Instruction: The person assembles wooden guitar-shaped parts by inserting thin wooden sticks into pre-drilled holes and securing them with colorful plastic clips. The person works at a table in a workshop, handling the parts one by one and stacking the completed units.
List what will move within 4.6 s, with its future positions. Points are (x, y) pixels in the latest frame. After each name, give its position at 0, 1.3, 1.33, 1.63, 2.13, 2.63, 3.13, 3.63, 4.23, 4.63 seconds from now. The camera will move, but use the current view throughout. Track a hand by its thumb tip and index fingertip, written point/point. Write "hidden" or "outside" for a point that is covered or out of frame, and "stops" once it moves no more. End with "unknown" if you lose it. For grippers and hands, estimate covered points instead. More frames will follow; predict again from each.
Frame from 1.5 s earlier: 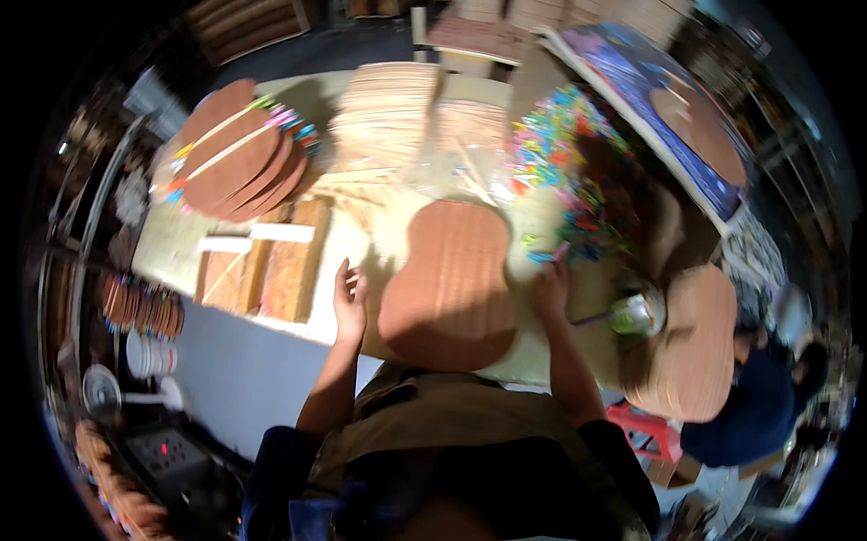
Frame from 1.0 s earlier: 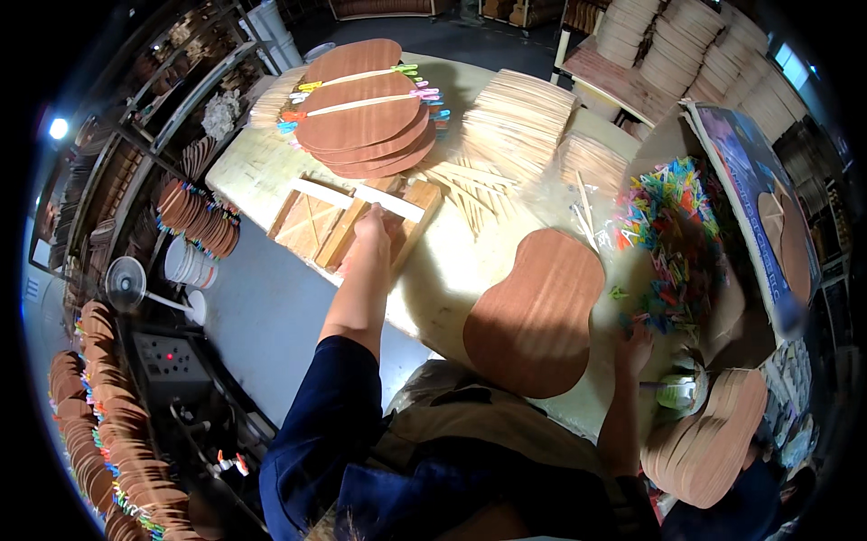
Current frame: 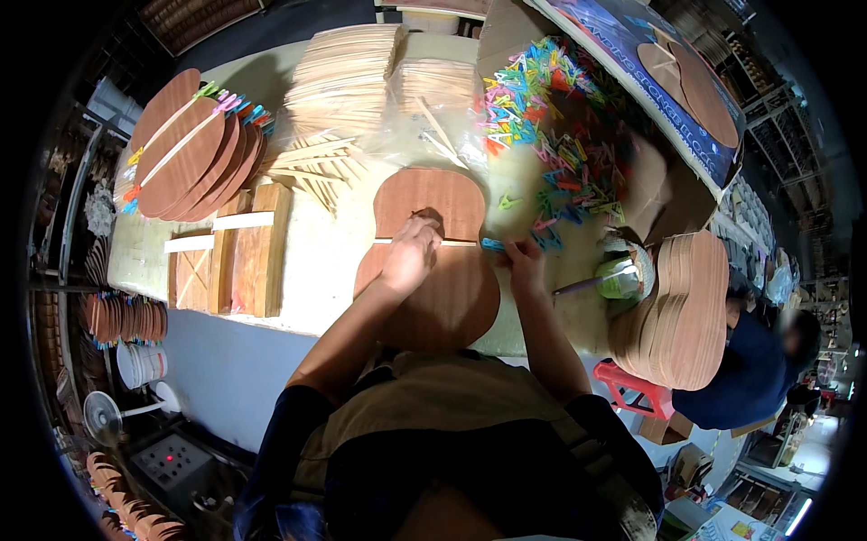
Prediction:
short wooden stick: (427, 242) (406, 241) (407, 241) (426, 242) stops
long wooden stick: hidden hidden hidden hidden hidden (201, 261) (176, 236) (428, 284) stops
yellow-green plastic clip: (508, 203) (380, 240) (381, 240) (373, 238) stops
light blue plastic clip: hidden hidden hidden hidden hidden hidden hidden hidden (532, 256) (464, 212)
left hand: (431, 243)/(434, 243) (439, 247)/(442, 237) (440, 247)/(444, 237) (435, 242)/(436, 241) (312, 228)/(308, 215) (195, 248)/(199, 251) (187, 254)/(189, 251) (432, 286)/(432, 283) stops
right hand: (507, 240)/(507, 242) (357, 236)/(356, 233) (359, 238)/(358, 235) (495, 199)/(506, 179) (527, 254)/(525, 237) (531, 263)/(532, 256) (520, 284)/(517, 264) (532, 281)/(529, 281) (528, 261)/(535, 256) (462, 217)/(462, 212)

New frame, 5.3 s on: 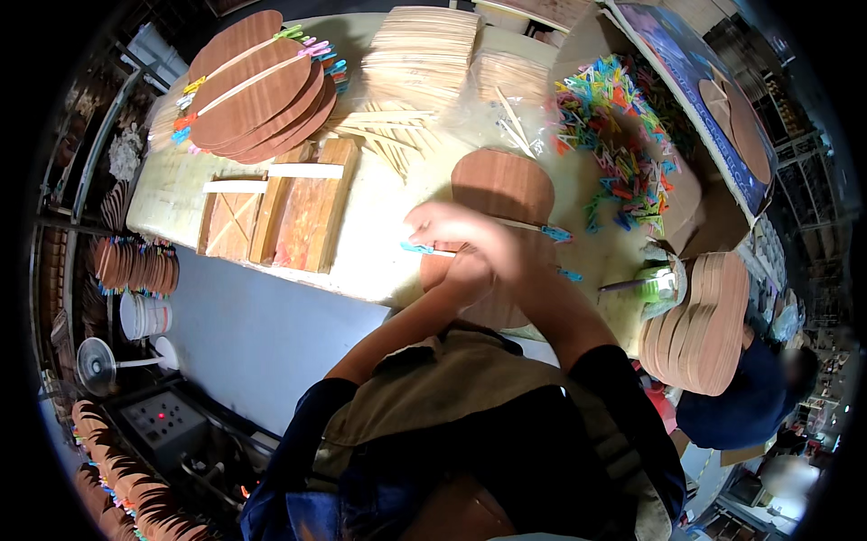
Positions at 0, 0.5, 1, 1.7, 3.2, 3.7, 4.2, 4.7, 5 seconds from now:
guitar-shaped wooden panel: (493, 238) (495, 242) (365, 108) (232, 76) (240, 73) stops
guitar-shaped wooden panel: (717, 323) (717, 323) (717, 323) (717, 323) (712, 323) (706, 319) (742, 330) (492, 245) (484, 239)
short wooden stick: (504, 222) (504, 222) (357, 74) (227, 56) hidden hidden hidden (230, 59) (230, 59)
long wooden stick: (485, 261) (491, 262) (368, 126) (229, 73) (236, 70) stops
blue plastic clip: (555, 234) (555, 234) (440, 58) (267, 27) hidden hidden hidden hidden hidden
yellow-green plastic clip: (447, 208) (447, 208) (279, 97) (183, 90) hidden hidden hidden hidden hidden
blue plastic clip: (569, 275) (569, 275) (479, 101) (293, 28) hidden hidden hidden hidden hidden
light blue plastic clip: (417, 248) (417, 248) (264, 155) (173, 120) hidden hidden hidden hidden hidden
left hand: (499, 261)/(503, 256) (432, 292)/(414, 272) (318, 207)/(314, 192) (203, 124)/(189, 136) (660, 371)/(693, 355) (657, 365)/(688, 353) (673, 355)/(701, 324) (441, 245)/(441, 233) (426, 233)/(418, 222)
right hand: (417, 237)/(411, 224) (722, 350)/(731, 364) (723, 356)/(719, 363) (724, 355)/(722, 358) (720, 355)/(727, 358) (729, 344)/(732, 350) (764, 382)/(766, 379) (571, 254)/(577, 240) (548, 242)/(550, 227)

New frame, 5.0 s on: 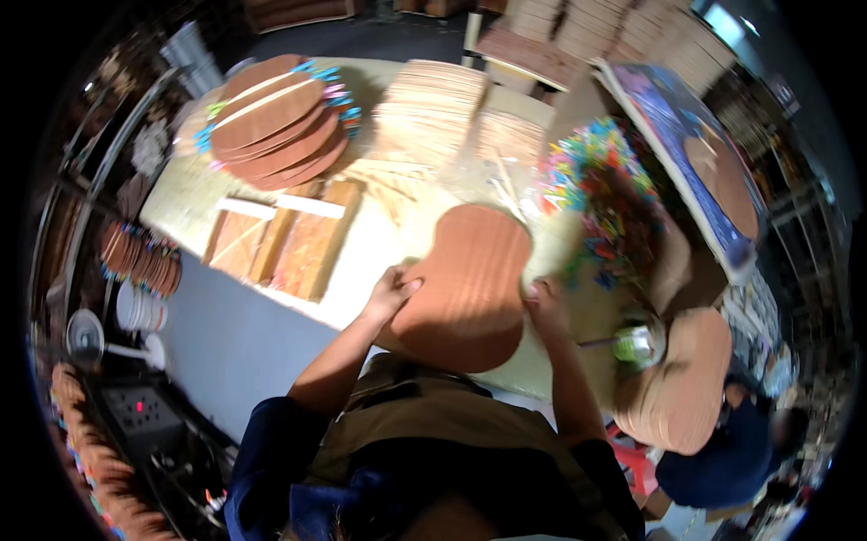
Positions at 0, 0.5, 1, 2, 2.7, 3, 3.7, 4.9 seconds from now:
short wooden stick: hidden hidden (424, 227) (474, 271) (465, 271) (477, 273) stops
left hand: (413, 278)/(408, 267) (303, 206)/(306, 211) (407, 234)/(407, 233) (482, 276)/(481, 276) (483, 278)/(490, 271) (481, 278)/(482, 275) (477, 274)/(482, 268) (231, 220)/(232, 217)
right hand: (528, 299)/(532, 284) (531, 294)/(533, 283) (532, 295)/(541, 286) (563, 277)/(577, 276) (412, 253)/(413, 251) (515, 212)/(530, 197) (543, 287)/(555, 261) (575, 320)/(582, 322)

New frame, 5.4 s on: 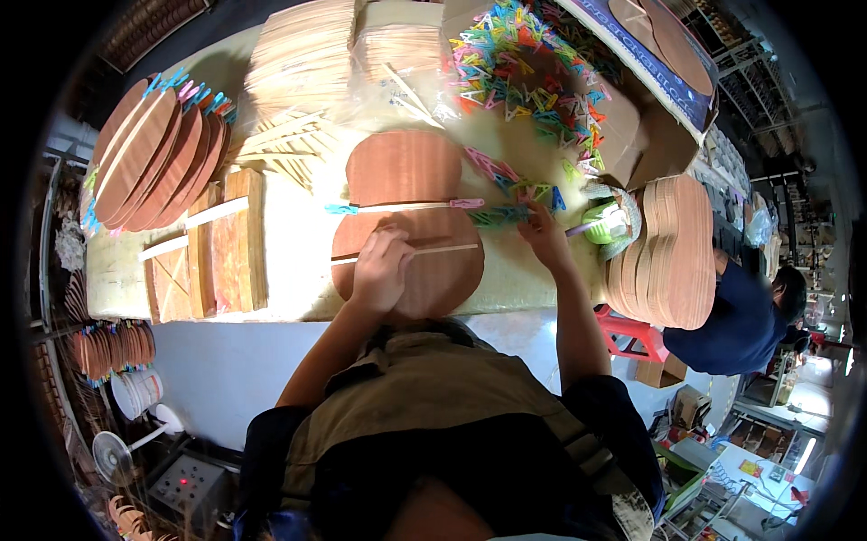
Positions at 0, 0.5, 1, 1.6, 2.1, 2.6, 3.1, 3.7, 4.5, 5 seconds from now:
guitar-shaped wooden panel: (406, 225) (406, 225) (406, 225) (406, 225) (406, 225) (406, 225) (406, 225) (406, 225) (310, 164) (116, 144)
short wooden stick: (405, 207) (405, 207) (405, 207) (405, 207) (405, 207) (405, 207) (405, 207) (405, 207) (295, 139) (104, 127)
long wooden stick: (405, 253) (409, 251) (408, 251) (407, 252) (401, 253) (391, 252) (389, 254) (404, 253) (312, 196) (110, 145)
pink plastic clip: (466, 204) (466, 204) (466, 204) (466, 204) (466, 204) (466, 204) (466, 204) (466, 204) (374, 114) (131, 82)
light blue plastic clip: (341, 208) (341, 208) (341, 208) (341, 208) (341, 208) (341, 208) (341, 208) (341, 208) (219, 168) (75, 181)
blue plastic clip: (523, 211) (507, 246) (486, 251) (486, 258) (486, 258) (486, 258) (486, 258) (486, 258) (413, 176) (149, 79)
green plastic clip: hidden hidden hidden (429, 188) (422, 167) (320, 259) (322, 261) (322, 261) (216, 233) (75, 214)
light blue plastic clip: hidden hidden hidden (424, 159) (401, 165) (401, 165) (401, 165) hidden hidden hidden
left hand: (409, 254)/(409, 251) (410, 253)/(410, 250) (411, 252)/(411, 250) (414, 250)/(411, 249) (414, 253)/(414, 250) (417, 250)/(423, 235) (418, 249)/(420, 238) (378, 257)/(374, 244) (270, 276)/(259, 261) (99, 203)/(98, 199)
right hand: (522, 221)/(525, 210) (506, 256)/(504, 241) (497, 247)/(495, 241) (450, 183)/(438, 166) (414, 179)/(422, 162) (311, 253)/(312, 251) (322, 245)/(316, 235) (660, 255)/(593, 219) (746, 518)/outside (641, 207)/(549, 177)

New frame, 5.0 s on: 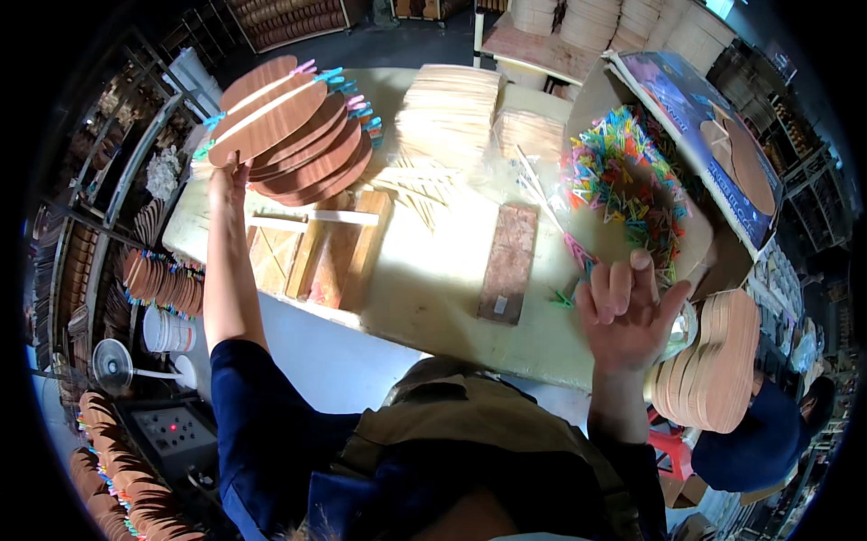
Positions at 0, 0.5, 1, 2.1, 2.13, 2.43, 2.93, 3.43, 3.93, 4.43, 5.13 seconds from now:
guitar-shaped wooden panel: (732, 360) (732, 360) (719, 368) (517, 294) (513, 296) (507, 290) stops
short wooden stick: hidden hidden hidden hidden hidden hidden hidden (359, 201) (511, 275) (512, 273) (500, 272)
green plastic clip: (561, 299) (561, 299) (561, 299) (561, 299) (561, 299) hidden hidden hidden (563, 283) stops
pink plastic clip: hidden hidden hidden hidden hidden hidden hidden hidden (572, 246) (574, 248) (504, 227)
left hand: (234, 154)/(232, 150) (232, 151)/(229, 151) (581, 320)/(601, 292) (462, 303)/(461, 288) (455, 304)/(453, 289) (435, 284)/(423, 272) (335, 217)/(338, 221) (362, 217)/(362, 216) (515, 276)/(516, 277) (517, 273)/(518, 275) (521, 276)/(523, 271)
right hand: (691, 289)/(640, 259) (683, 335)/(666, 317) (733, 393)/(746, 412) (575, 315)/(579, 299) (568, 309)/(571, 290) (572, 301)/(576, 286) (572, 311)/(570, 297) (577, 303)/(582, 295) (569, 286)/(571, 288) (578, 262)/(588, 255) (499, 225)/(512, 215)

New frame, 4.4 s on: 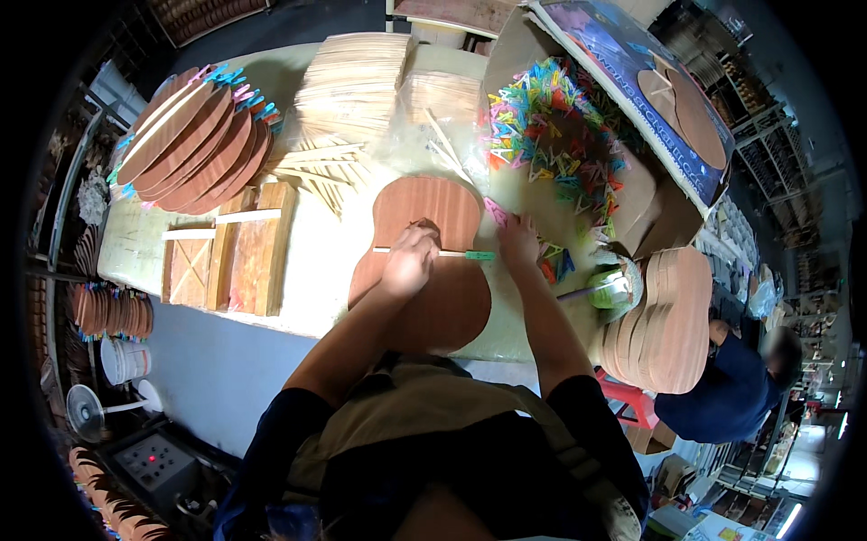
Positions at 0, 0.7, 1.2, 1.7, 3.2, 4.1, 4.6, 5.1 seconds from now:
long wooden stick: hidden hidden hidden hidden (229, 236) (418, 291) stops
pink plastic clip: (496, 212) (414, 201) hidden hidden (366, 248) (366, 248) (366, 248) hidden
light blue plastic clip: hidden hidden hidden hidden hidden (528, 252) (504, 221) (350, 290)
left hand: (431, 249)/(433, 251) (435, 252)/(437, 247) (440, 252)/(443, 241) (435, 258)/(441, 249) (233, 248)/(231, 250) (419, 291)/(421, 291) (422, 292)/(422, 289) (423, 288)/(431, 278)
right hand: (502, 226)/(513, 218) (410, 199)/(423, 186) (363, 231)/(362, 226) (483, 226)/(481, 207) (500, 276)/(501, 266) (510, 292)/(502, 292) (496, 224)/(500, 212) (332, 287)/(334, 284)

